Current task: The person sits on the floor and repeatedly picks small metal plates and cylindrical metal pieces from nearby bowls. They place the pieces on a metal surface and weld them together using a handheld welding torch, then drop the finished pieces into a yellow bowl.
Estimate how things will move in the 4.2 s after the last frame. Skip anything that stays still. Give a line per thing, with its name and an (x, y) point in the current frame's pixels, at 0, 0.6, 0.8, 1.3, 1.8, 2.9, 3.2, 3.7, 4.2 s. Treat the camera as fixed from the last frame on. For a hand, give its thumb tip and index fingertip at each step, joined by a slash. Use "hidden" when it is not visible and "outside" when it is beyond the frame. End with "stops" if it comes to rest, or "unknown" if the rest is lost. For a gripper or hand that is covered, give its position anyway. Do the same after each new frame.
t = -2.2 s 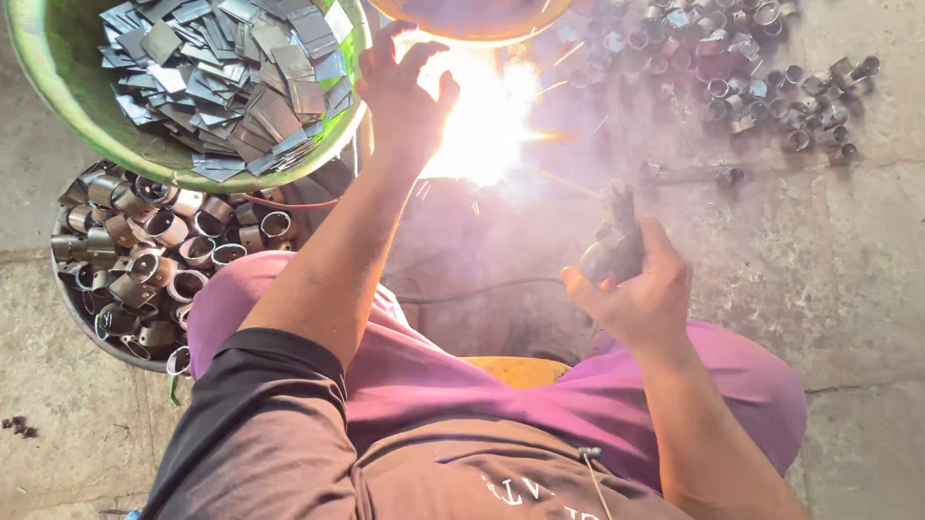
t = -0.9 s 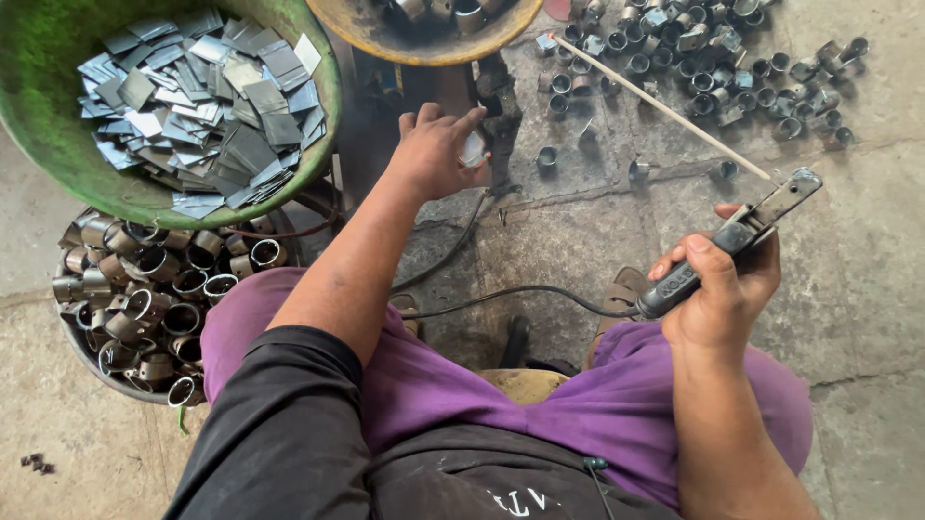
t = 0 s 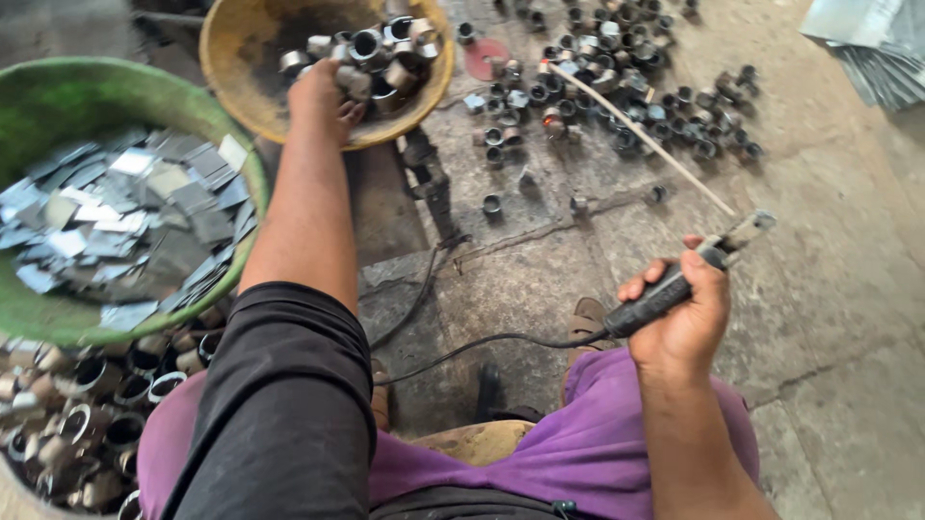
welding electrode holder with rod: (685, 280) (670, 279) (653, 275) (604, 261) (597, 273) (595, 280) (600, 283) (619, 286) (608, 293)
short metal cylinder: (351, 82) (371, 138) (389, 206) (389, 234) (396, 245) stops
thin metal plate: hidden hidden hidden hidden hidden hidden (323, 192) (345, 224) hidden
left hand: (334, 60)/(334, 71) (373, 171)/(353, 156) (385, 233)/(361, 202) (380, 231)/(379, 227) (323, 219)/(317, 206) (187, 197)/(186, 198) (318, 202)/(312, 203) (351, 222)/(340, 215) (207, 235)/(217, 191)
right hand: (695, 260)/(690, 239) (677, 255)/(676, 240) (653, 253)/(655, 238) (586, 248)/(604, 231) (577, 256)/(596, 240) (575, 271)/(592, 250) (578, 271)/(595, 253) (604, 274)/(616, 255) (591, 279)/(602, 261)

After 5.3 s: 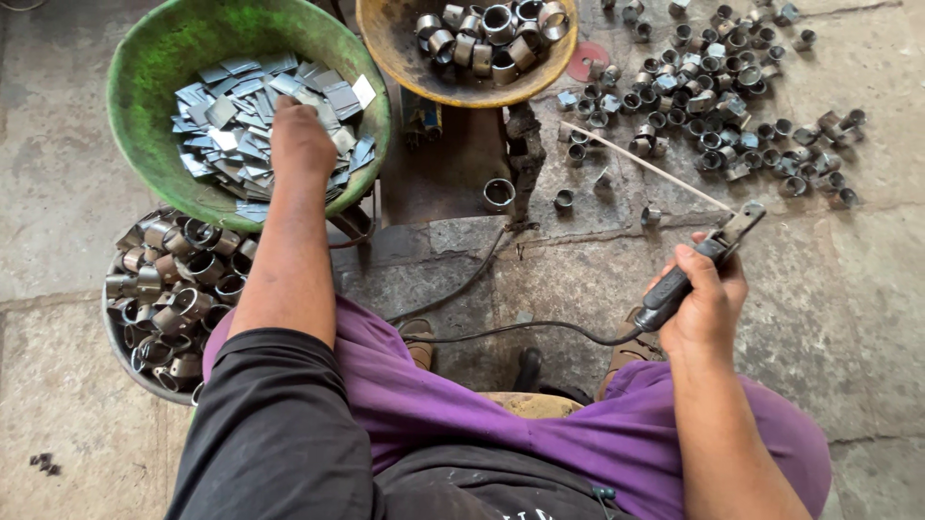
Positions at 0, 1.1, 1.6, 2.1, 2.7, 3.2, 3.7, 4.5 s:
welding electrode holder with rod: (698, 266) (709, 274) (707, 273) (680, 274) (663, 281) (653, 282) (635, 287) (628, 288)
left hand: (312, 133)/(317, 125) (491, 207)/(480, 180) (495, 211)/(481, 181) (493, 212)/(483, 182) (485, 206)/(480, 187) (486, 200)/(479, 184) (485, 196)/(478, 183) (487, 203)/(478, 183)
right hand: (684, 250)/(698, 237) (697, 262)/(707, 245) (694, 263)/(705, 246) (630, 282)/(676, 271) (614, 297)/(661, 268) (607, 298)/(653, 268) (593, 299)/(634, 260) (588, 302)/(625, 261)

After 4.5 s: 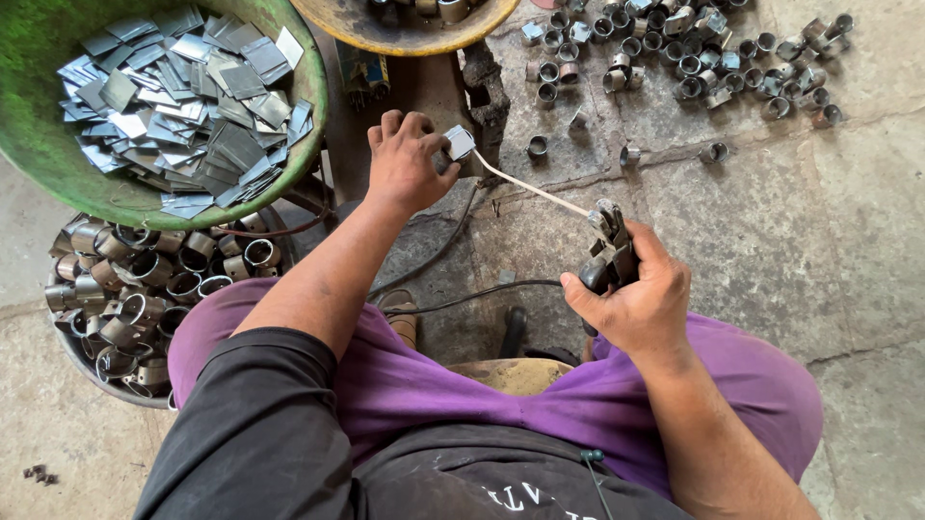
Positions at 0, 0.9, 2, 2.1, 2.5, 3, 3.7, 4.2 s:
welding electrode holder with rod: (608, 257) (610, 254) (589, 254) (587, 255) (583, 252) (587, 252) (714, 232) (753, 225)
short metal cylinder: (458, 147) (458, 147) (458, 147) (458, 147) hidden hidden (471, 155) (523, 180)
small square metal plate: (458, 142) hidden (458, 141) (458, 141) hidden hidden (471, 150) (524, 179)
left hand: (454, 170)/(442, 148) (445, 185)/(438, 141) (408, 107)/(400, 64) (403, 100)/(396, 58) (404, 94)/(392, 52) (403, 94)/(389, 47) (471, 182)/(481, 107) (522, 197)/(540, 156)
right hand: (567, 275)/(605, 228) (568, 274)/(600, 234) (547, 273)/(587, 224) (546, 272)/(584, 227) (544, 273)/(573, 237) (551, 273)/(579, 242) (745, 203)/(722, 203) (788, 201)/(762, 202)

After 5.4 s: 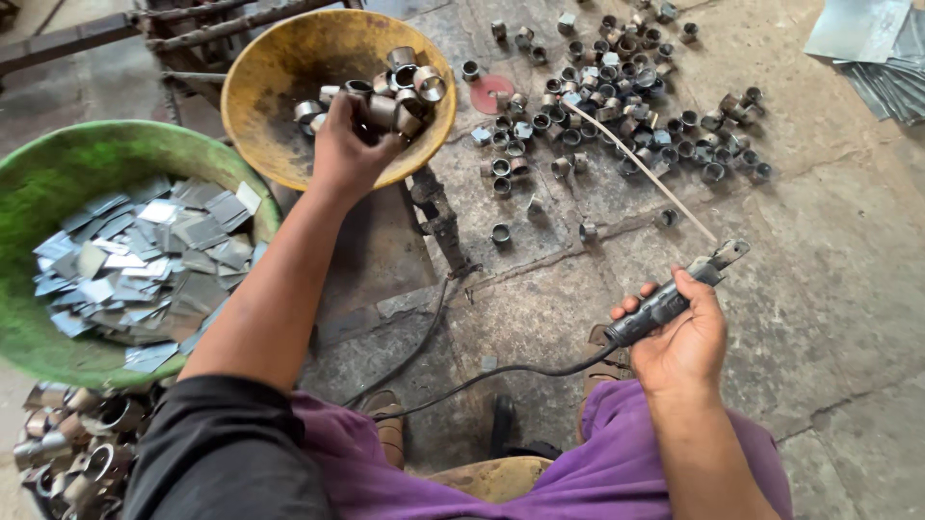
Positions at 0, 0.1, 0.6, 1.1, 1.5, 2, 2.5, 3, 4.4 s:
welding electrode holder with rod: (676, 295) (669, 293) (644, 302) (636, 314) (630, 316) (620, 313) (615, 316) (614, 319) (616, 336)
short metal cylinder: (379, 113) (382, 136) (388, 273) (412, 287) (405, 284) stops
small square metal plate: hidden hidden hidden hidden hidden (256, 284) (255, 290) (256, 284) (401, 276)
left hand: (389, 141)/(365, 120) (374, 155)/(351, 133) (371, 281)/(378, 255) (405, 282)/(401, 267) (395, 277)/(387, 257) (229, 306)/(253, 253) (252, 316)/(265, 267) (264, 302)/(260, 268) (399, 298)/(390, 281)
right hand: (685, 276)/(676, 273) (676, 273)/(668, 272) (638, 284)/(636, 281) (624, 301)/(632, 291) (617, 300)/(625, 291) (604, 302)/(613, 290) (597, 307)/(605, 296) (597, 312)/(610, 298) (599, 330)/(614, 304)

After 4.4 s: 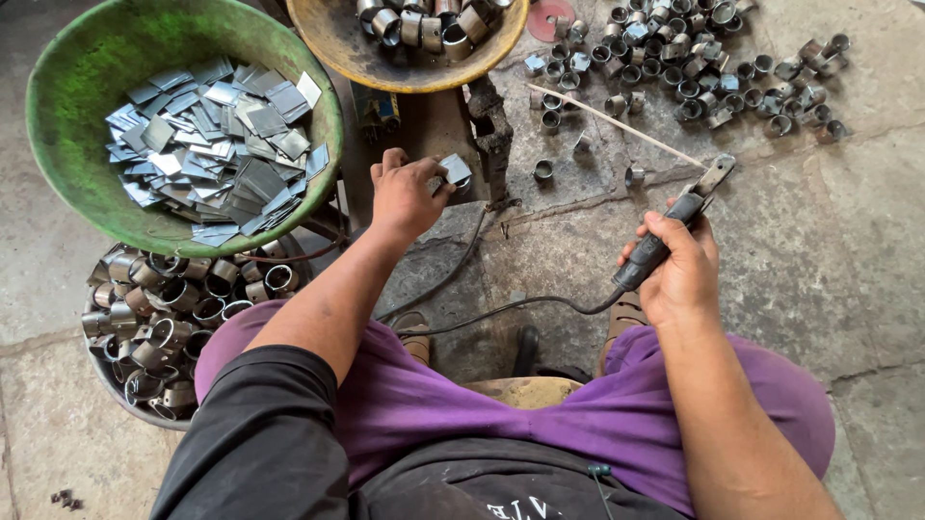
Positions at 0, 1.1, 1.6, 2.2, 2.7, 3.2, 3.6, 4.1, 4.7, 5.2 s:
welding electrode holder with rod: (669, 228) (622, 244) (611, 255) (606, 256) (604, 254) (609, 254) (604, 249) (585, 252) (581, 249) (689, 226)
left hand: (451, 189)/(442, 172) (446, 185)/(442, 174) (445, 187)/(440, 173) (449, 194)/(441, 176) (442, 194)/(438, 169) (448, 196)/(435, 172) (434, 184)/(436, 159) (404, 138)/(402, 109) (397, 138)/(398, 112) (409, 147)/(405, 98)
right hand: (656, 219)/(670, 200) (578, 268)/(621, 239) (570, 286)/(613, 242) (565, 288)/(606, 241) (563, 284)/(600, 244) (570, 276)/(604, 247) (564, 273)/(604, 239) (546, 278)/(579, 239) (543, 278)/(576, 250) (673, 212)/(698, 197)

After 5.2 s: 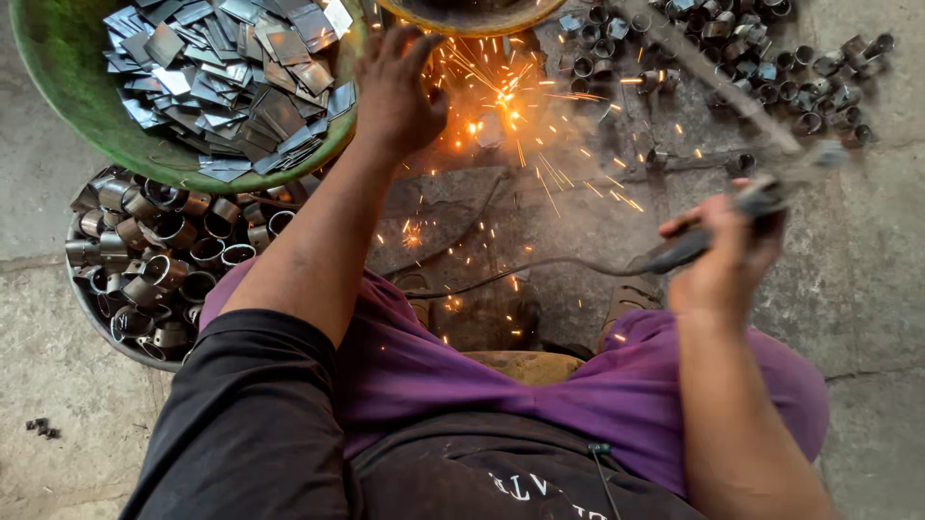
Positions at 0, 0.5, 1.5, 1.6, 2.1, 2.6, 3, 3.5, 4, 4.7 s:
welding electrode holder with rod: (730, 217) (759, 226) (810, 241) (813, 237) (808, 235) (772, 225) (725, 227) (718, 233) (709, 238) (707, 250)
short metal cylinder: hidden (490, 131) hidden hidden (672, 139) stops
short metal cylinder: hidden hidden outside outside outside (509, 117) (476, 147) (479, 160) stops
left hand: (435, 95)/(438, 39) (476, 156)/(511, 84) outside outside outside (517, 154)/(519, 91) (483, 176)/(475, 126) (432, 137)/(422, 97) (257, 103)/(276, 79) (470, 173)/(473, 135)
right hand: (717, 199)/(744, 186) (775, 201)/(759, 205) (851, 217)/(830, 215) (845, 216)/(826, 213) (838, 215)/(820, 210) (791, 198)/(777, 201) (727, 201)/(731, 203) (717, 205)/(719, 207) (709, 212)/(712, 214) (697, 231)/(710, 223)

